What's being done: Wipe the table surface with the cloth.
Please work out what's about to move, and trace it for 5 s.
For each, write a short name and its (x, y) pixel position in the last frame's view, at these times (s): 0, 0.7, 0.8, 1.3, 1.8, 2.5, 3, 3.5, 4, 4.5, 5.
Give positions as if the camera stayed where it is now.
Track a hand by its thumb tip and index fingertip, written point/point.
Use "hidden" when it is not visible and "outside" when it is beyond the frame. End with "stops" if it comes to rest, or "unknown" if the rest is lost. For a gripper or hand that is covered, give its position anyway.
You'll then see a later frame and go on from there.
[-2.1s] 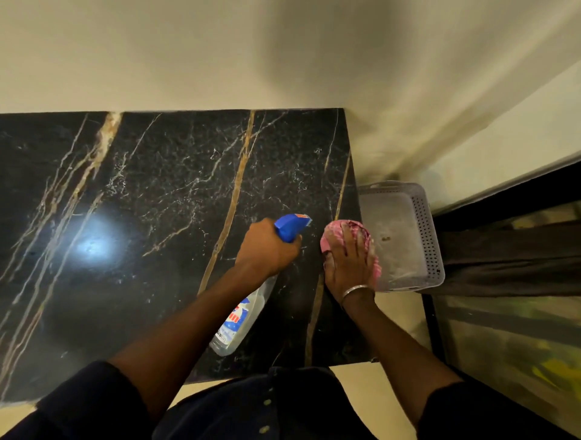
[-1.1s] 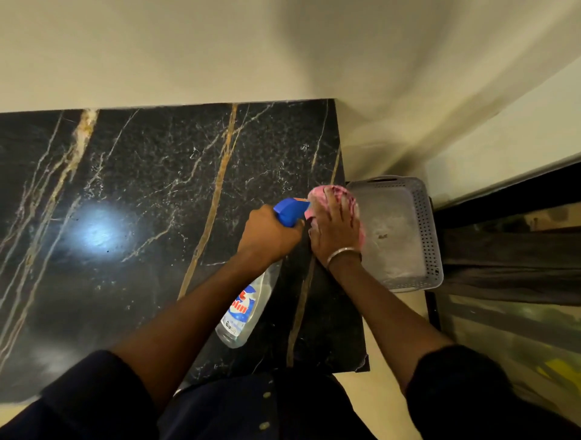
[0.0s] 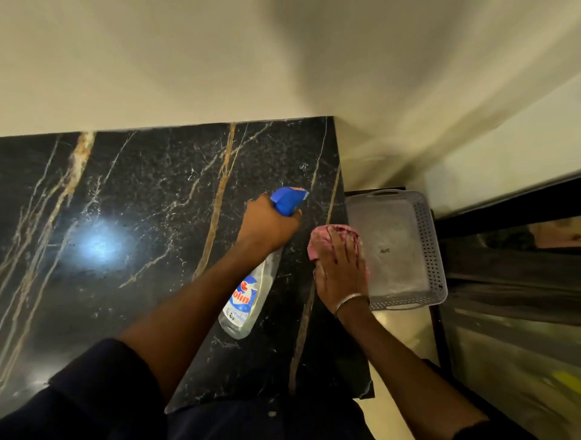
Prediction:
clear spray bottle with blue nozzle: (260, 272) (239, 253) (228, 249) (113, 236) (104, 229) (138, 213) (89, 215) outside outside outside outside
pink checked cloth: (337, 249) (323, 136) (324, 136) (210, 143) (190, 142) (307, 141) (205, 147) (77, 156) outside (72, 150) (159, 154)
left hand: (296, 211)/(285, 208) (270, 192)/(264, 191) (259, 186)/(251, 184) (150, 168)/(144, 166) (135, 164)/(127, 159) (173, 151)/(165, 148) (123, 150)/(115, 150) outside outside outside outside
right hand: (321, 268)/(322, 239) (306, 150)/(305, 125) (306, 147)/(306, 123) (187, 156)/(191, 124) (171, 159)/(165, 131) (285, 142)/(297, 122) (179, 155)/(192, 126) (47, 163)/(62, 136) outside (55, 164)/(55, 136) (136, 154)/(155, 135)

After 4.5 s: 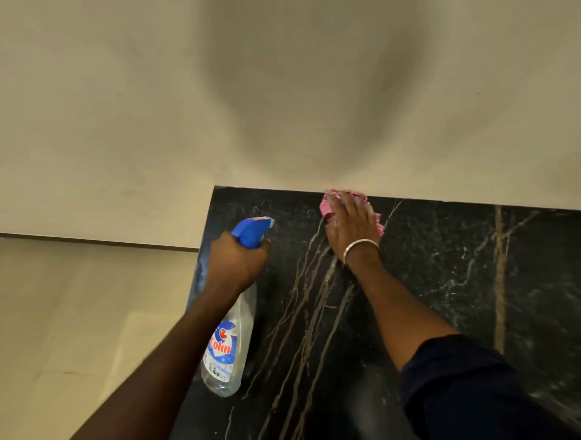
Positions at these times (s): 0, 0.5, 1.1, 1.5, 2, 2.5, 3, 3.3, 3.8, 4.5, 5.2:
clear spray bottle with blue nozzle: (238, 316) (297, 325) (187, 336) (122, 391) (115, 415) (123, 421) outside outside outside outside outside
pink checked cloth: (351, 212) (436, 228) (244, 205) (224, 257) (219, 280) (229, 222) (195, 388) (200, 343) (215, 243) outside outside
left hand: (264, 239)/(255, 241) (320, 252)/(313, 254) (210, 255)/(200, 257) (156, 304)/(145, 309) (152, 323)/(139, 333) (156, 334)/(144, 340) (134, 393)/(122, 397) (125, 411)/(114, 416) (120, 399)/(109, 407) outside outside
right hand: (331, 223)/(334, 197) (411, 225)/(430, 208) (224, 221)/(220, 192) (204, 276)/(199, 247) (202, 303)/(198, 274) (212, 239)/(208, 215) (167, 421)/(161, 382) (181, 368)/(173, 335) (200, 257)/(194, 233) outside outside

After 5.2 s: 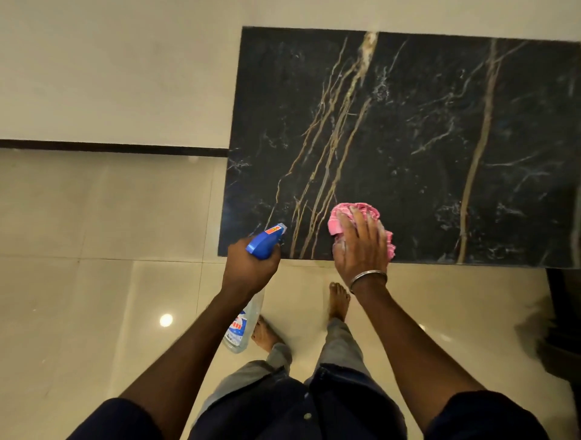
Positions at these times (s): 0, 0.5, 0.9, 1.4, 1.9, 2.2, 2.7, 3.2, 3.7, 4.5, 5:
clear spray bottle with blue nozzle: (251, 305) (236, 313) (194, 328) (271, 307) (319, 309) (364, 303) (461, 301) (475, 303) (534, 286) (456, 243) (321, 188)
pink checked cloth: (360, 229) (345, 231) (240, 234) (440, 242) (398, 235) (387, 230) (568, 238) (479, 233) outside (501, 192) (328, 157)
left hand: (277, 249)/(270, 256) (258, 255)/(251, 263) (219, 265)/(210, 277) (302, 250)/(294, 257) (354, 256)/(346, 258) (393, 250)/(381, 250) (476, 244)/(480, 252) (485, 242)/(484, 251) (561, 230)/(549, 234) (474, 186)/(469, 191) (338, 129)/(332, 126)
right hand: (339, 244)/(345, 217) (324, 244)/(333, 215) (218, 258)/(217, 228) (418, 249)/(424, 227) (376, 249)/(381, 223) (367, 251)/(367, 223) (545, 244)/(548, 223) (459, 243)/(455, 221) outside (478, 198)/(478, 176) (307, 162)/(307, 143)

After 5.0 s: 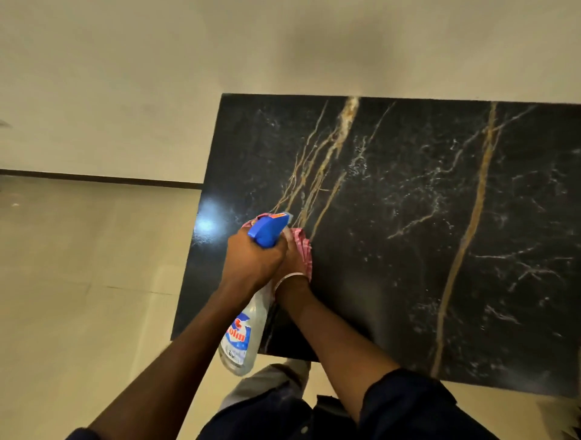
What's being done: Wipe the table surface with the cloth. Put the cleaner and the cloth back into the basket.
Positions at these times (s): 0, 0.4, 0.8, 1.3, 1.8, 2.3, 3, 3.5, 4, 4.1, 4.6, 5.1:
clear spray bottle with blue nozzle: (255, 305) (281, 255) (375, 241) (426, 241) (392, 282) (414, 312) outside outside outside outside outside outside
pink checked cloth: (289, 243) (359, 193) (525, 210) (479, 162) (403, 241) (475, 310) outside outside outside outside outside outside
left hand: (283, 234)/(274, 233) (317, 194)/(308, 197) (412, 183)/(404, 185) (446, 171)/(437, 177) (403, 205)/(394, 218) (444, 228)/(439, 239) outside outside outside outside outside outside
right hand: (264, 251)/(268, 226) (336, 210)/(337, 189) (499, 212)/(507, 191) (454, 170)/(458, 145) (385, 266)/(374, 233) (468, 283)/(464, 268) outside outside outside outside outside outside

